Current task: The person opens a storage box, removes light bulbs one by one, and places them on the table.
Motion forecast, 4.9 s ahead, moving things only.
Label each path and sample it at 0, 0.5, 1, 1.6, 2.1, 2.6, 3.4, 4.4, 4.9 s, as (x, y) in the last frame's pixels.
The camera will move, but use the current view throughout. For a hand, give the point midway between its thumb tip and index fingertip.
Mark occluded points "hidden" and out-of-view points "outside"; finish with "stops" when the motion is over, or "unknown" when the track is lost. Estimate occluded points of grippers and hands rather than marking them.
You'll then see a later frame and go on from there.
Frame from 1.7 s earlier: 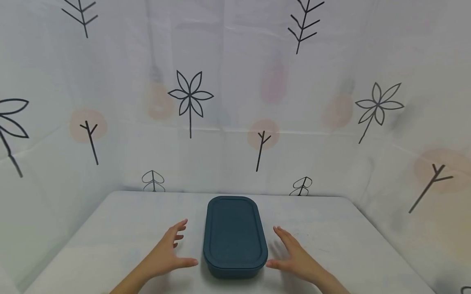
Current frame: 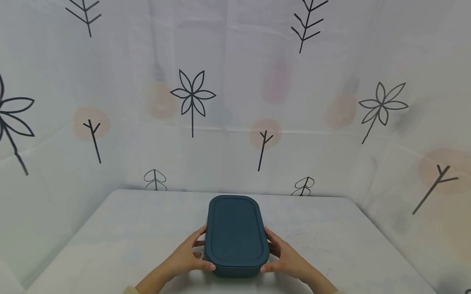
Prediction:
dark teal box lid: (237, 230) (236, 229) (237, 230) (235, 223) (227, 219) (211, 218) (186, 222) (161, 226) (150, 230)
left hand: (218, 245) (218, 243) (217, 244) (216, 237) (205, 226) (187, 227) (159, 232) (130, 236) (117, 239)
right hand: (268, 246) (268, 246) (269, 247) (270, 234) (263, 227) (247, 224) (223, 227) (197, 233) (185, 239)

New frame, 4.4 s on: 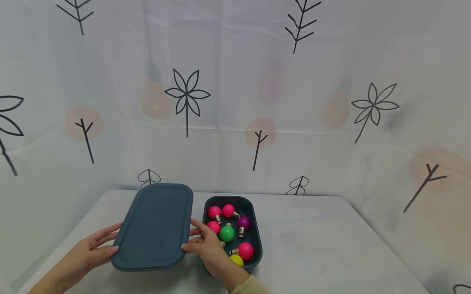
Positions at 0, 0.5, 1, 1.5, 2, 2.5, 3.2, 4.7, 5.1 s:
dark teal box lid: (155, 226) (143, 230) (140, 235) (140, 242) stops
left hand: (123, 237) (110, 240) (111, 247) (111, 254) (112, 260) (113, 253) (143, 237) (206, 244) (209, 246)
right hand: (192, 233) (179, 239) (171, 246) (171, 251) (171, 256) (168, 248) (176, 230) (210, 212) (215, 214)

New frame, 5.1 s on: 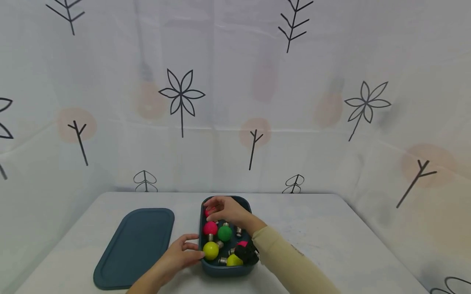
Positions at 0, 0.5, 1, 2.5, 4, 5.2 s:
pink light bulb: (210, 230) (210, 230) (211, 230) (218, 217) (248, 213) (273, 214)
right hand: (212, 214) (218, 225) (218, 230) (224, 217) (255, 210) (281, 213)

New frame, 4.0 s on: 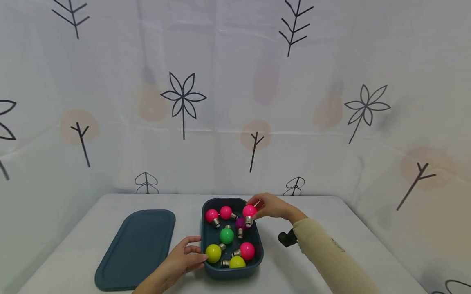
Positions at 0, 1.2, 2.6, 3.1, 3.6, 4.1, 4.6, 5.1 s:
pink light bulb: (249, 214) (274, 215) (274, 220) (277, 222) (285, 231) stops
right hand: (256, 212) (281, 215) (283, 220) (286, 217) (286, 216) (287, 217) (285, 214) (278, 209)

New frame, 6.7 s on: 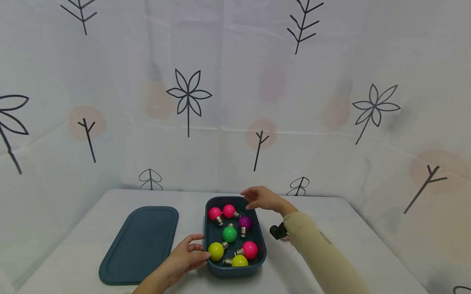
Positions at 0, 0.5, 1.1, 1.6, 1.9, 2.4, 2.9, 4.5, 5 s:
pink light bulb: (216, 215) (216, 215) (216, 215) (216, 215) (214, 217) (214, 223) (214, 220) (251, 204) (266, 205)
right hand: (250, 202) (240, 205) (227, 210) (223, 212) (222, 215) (221, 221) (221, 219) (259, 202) (273, 205)

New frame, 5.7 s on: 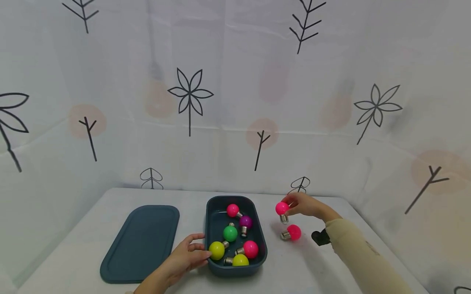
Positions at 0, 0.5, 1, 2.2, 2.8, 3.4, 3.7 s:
pink light bulb: (283, 211) (293, 217) (301, 219) (305, 232) stops
right hand: (290, 210) (302, 216) (310, 219) (314, 232) (315, 233) (318, 224) (314, 217)

